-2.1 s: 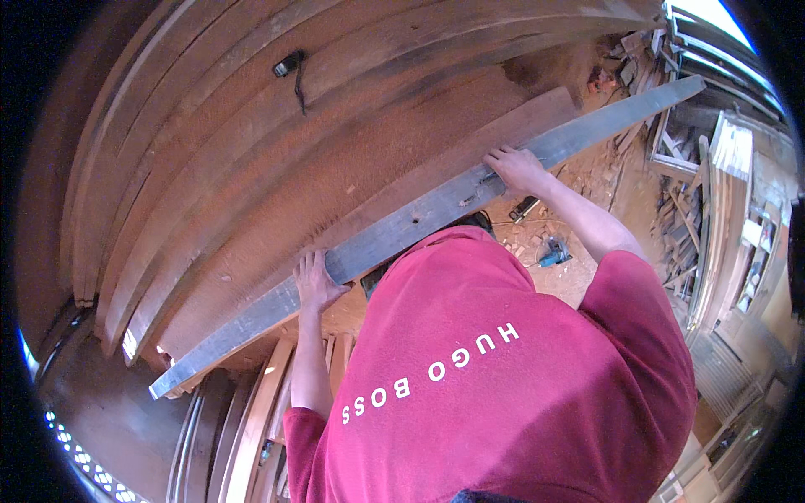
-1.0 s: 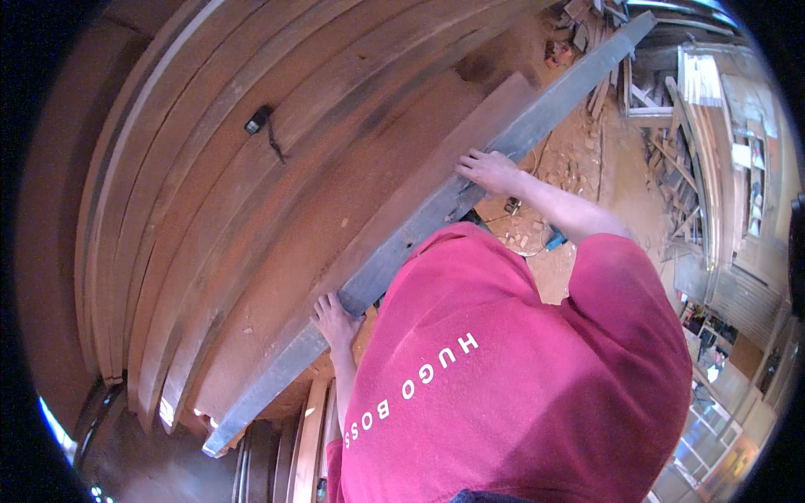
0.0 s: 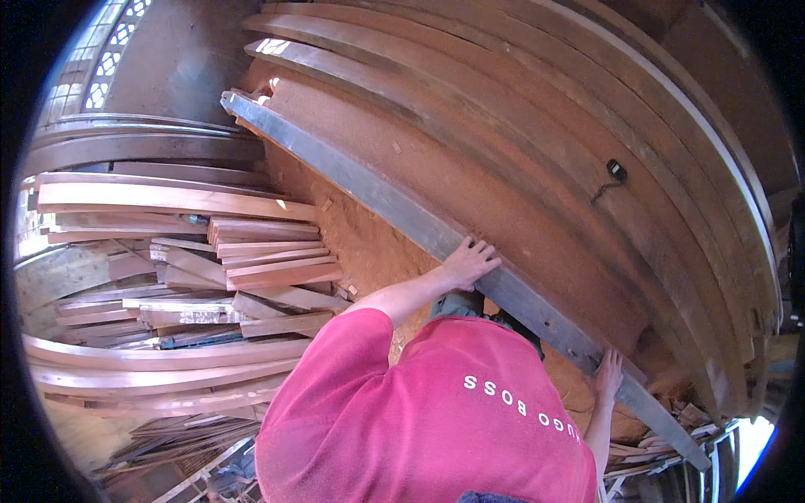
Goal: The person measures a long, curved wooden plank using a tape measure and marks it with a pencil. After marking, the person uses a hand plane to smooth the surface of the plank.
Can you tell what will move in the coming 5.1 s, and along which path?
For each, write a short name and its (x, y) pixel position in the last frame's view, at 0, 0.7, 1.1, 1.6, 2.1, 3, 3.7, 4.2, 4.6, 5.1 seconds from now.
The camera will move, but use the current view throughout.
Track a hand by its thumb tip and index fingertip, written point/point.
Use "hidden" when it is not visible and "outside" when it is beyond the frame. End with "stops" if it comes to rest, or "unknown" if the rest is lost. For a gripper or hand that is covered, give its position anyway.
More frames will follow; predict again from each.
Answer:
long grey-faced wooden plank: (509, 292) (483, 281) (708, 413) stops
dark pencil: hidden hidden (545, 371) (406, 442) (465, 442) hidden outside outside outside outside
left hand: (472, 287)/(497, 261) (432, 262)/(455, 238) (454, 261)/(465, 220) (525, 426)/(540, 417) (561, 368)/(559, 346) (577, 448)/(578, 437) (592, 464)/(596, 456) outside outside outside/(578, 499)
right hand: (589, 377)/(611, 349) (561, 360)/(583, 331) (539, 378)/(552, 369) (406, 439)/(403, 439) (463, 447)/(446, 434) (481, 421)/(479, 415) outside outside outside outside

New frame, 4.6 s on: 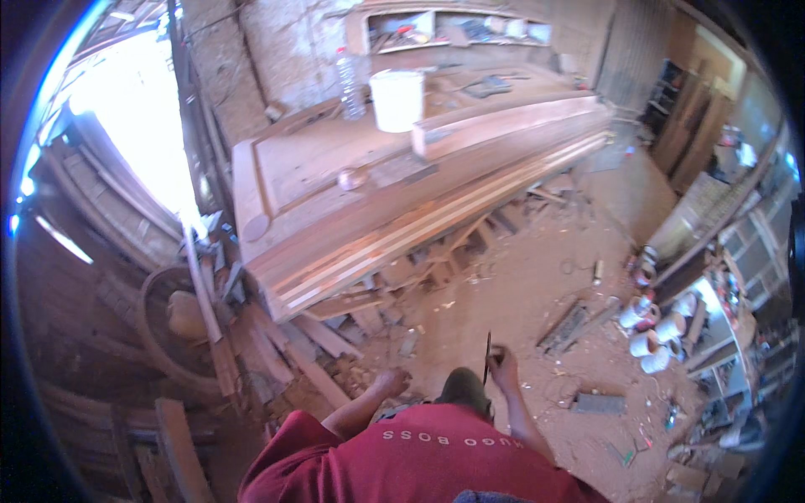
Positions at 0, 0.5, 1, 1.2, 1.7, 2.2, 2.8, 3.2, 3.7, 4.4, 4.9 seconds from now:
dark pencil: (487, 357) (326, 206) hidden hidden hidden hidden hidden hidden hidden hidden hidden
left hand: (410, 383)/(407, 377) (373, 442)/(371, 448) (437, 448)/(437, 452) (425, 452)/(425, 457) (473, 493)/(475, 491) (499, 444)/(502, 438) (473, 477)/(477, 472) (503, 479)/(502, 475) outside outside outside
right hand: (488, 357)/(494, 347) (326, 208)/(324, 204) (292, 181)/(288, 176) (273, 280)/(267, 278) (369, 429)/(366, 431) (354, 498)/(353, 498) outside outside outside outside/(349, 499) (288, 430)/(288, 426)

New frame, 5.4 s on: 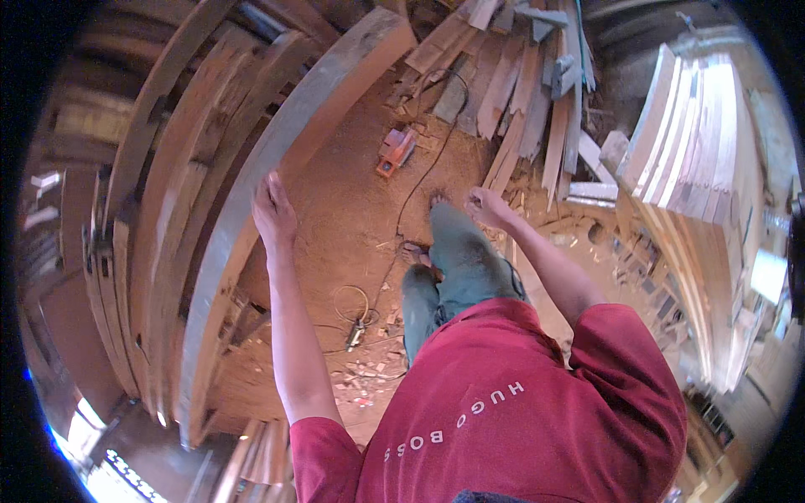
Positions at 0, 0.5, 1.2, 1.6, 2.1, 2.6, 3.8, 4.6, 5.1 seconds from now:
orange corded electric hand planer: (395, 151) (395, 151) (393, 161) (389, 165) (439, 115) (499, 6) (301, 75) (226, 189) (208, 221)
left hand: (276, 178)/(276, 172) (295, 94)/(287, 104) (299, 73)/(284, 101) (302, 79)/(285, 104) (302, 86)/(292, 91) (379, 93)/(369, 81) (467, 245)/(479, 246) (477, 228)/(490, 220) (453, 260)/(463, 250)
right hand: (467, 206)/(467, 203) (430, 149)/(432, 144) (402, 158)/(398, 157) (394, 167)/(393, 165) (440, 117)/(439, 108) outside (283, 57)/(304, 59) (207, 189)/(236, 173) (185, 234)/(205, 230)

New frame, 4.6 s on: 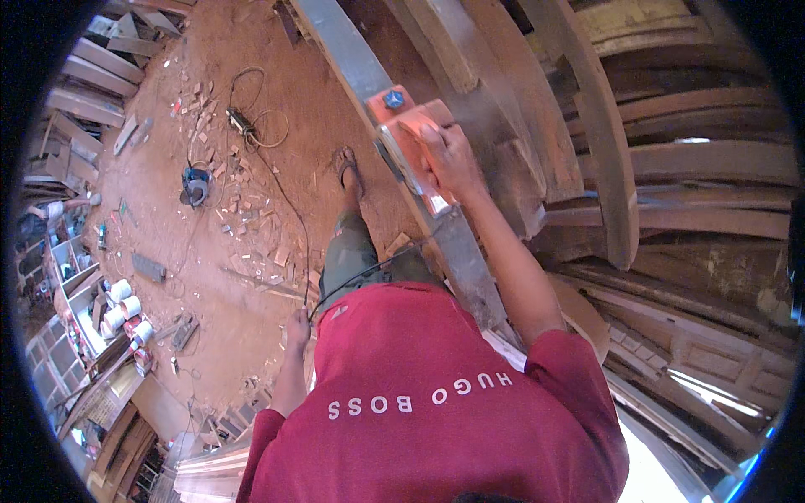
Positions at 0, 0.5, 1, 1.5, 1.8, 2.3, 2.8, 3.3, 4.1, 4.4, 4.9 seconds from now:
orange corded electric hand planer: (415, 145) (397, 101) (470, 227) (366, 36) (346, 13) (476, 243) (470, 210) (471, 209) (362, 34) outside (465, 221)
left hand: (304, 305)/(308, 313) (281, 280)/(288, 284) (299, 268)/(305, 272) (287, 261)/(299, 268) (273, 252)/(283, 260) (416, 214)/(411, 190) (441, 182)/(444, 159) (432, 180)/(452, 171) (335, 191)/(343, 194) (287, 206)/(302, 212) (289, 275)/(298, 283)
right hand: (427, 128)/(428, 152) (397, 71)/(395, 80) (488, 247)/(479, 245) (363, 1)/(363, 20) outside (493, 262)/(483, 262) (476, 218)/(465, 212) (476, 219)/(469, 210) (364, 14)/(367, 40) outside (484, 232)/(482, 216)

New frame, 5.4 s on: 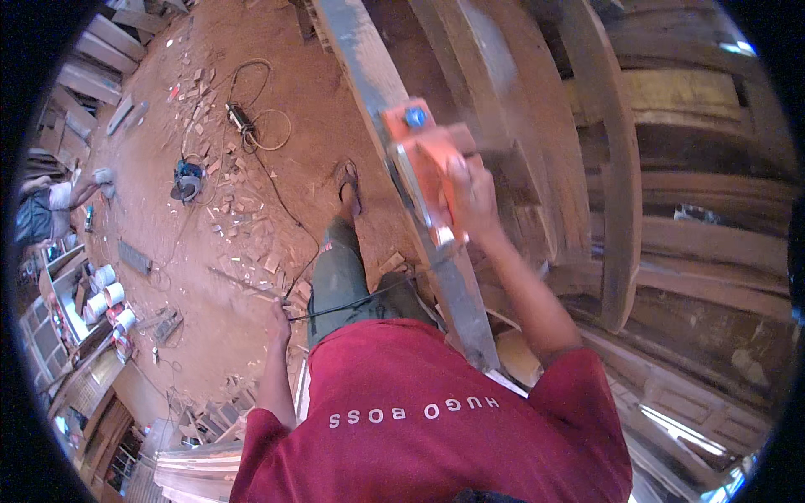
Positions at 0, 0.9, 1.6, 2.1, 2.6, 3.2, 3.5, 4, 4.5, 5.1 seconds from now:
orange corded electric hand planer: (428, 170) (404, 169) (388, 142) (324, 2) (452, 266) (396, 148) (342, 31) outside (326, 8) (418, 153)
left hand: (274, 300)/(289, 306) (263, 291)/(274, 297) (277, 289)/(293, 296) (259, 244)/(280, 246) (292, 314)/(299, 323) (288, 306)/(297, 308) (271, 270)/(288, 273) (257, 207)/(273, 218) (238, 246)/(258, 250) (284, 306)/(292, 308)
right hand: (454, 163)/(444, 187) (431, 154)/(416, 150) (411, 119)/(406, 148) outside (468, 275)/(457, 266) (414, 117)/(410, 147) outside/(334, 15) outside outside (438, 100)/(417, 112)

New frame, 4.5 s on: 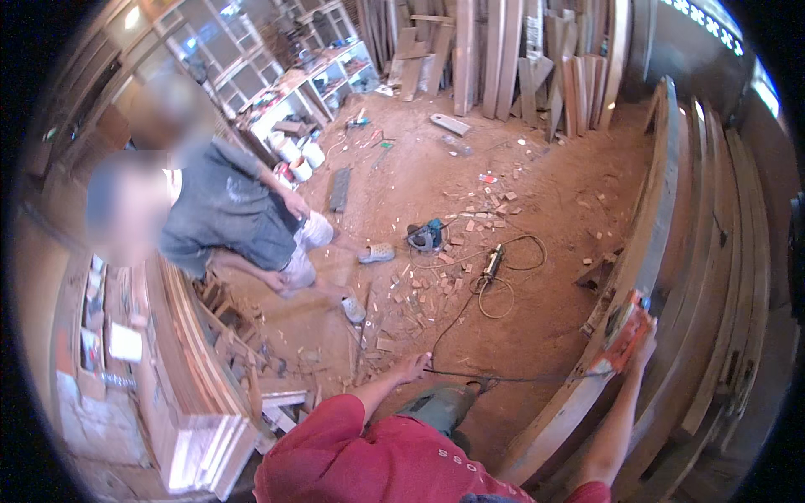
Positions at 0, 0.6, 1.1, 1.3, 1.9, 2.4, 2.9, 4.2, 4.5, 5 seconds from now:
orange corded electric hand planer: (623, 336) (557, 462) outside outside outside outside outside outside outside outside
left hand: (429, 353)/(426, 364) (387, 398)/(381, 399) (393, 411)/(392, 412) (396, 419)/(395, 421) (401, 414)/(401, 415) (414, 412)/(401, 407) (405, 435)/(388, 427) (370, 502)/(371, 498) (371, 480)/(371, 474) (353, 447)/(347, 442)
right hand: (650, 328)/(643, 320) (594, 458)/(581, 447) outside outside outside outside outside outside outside outside

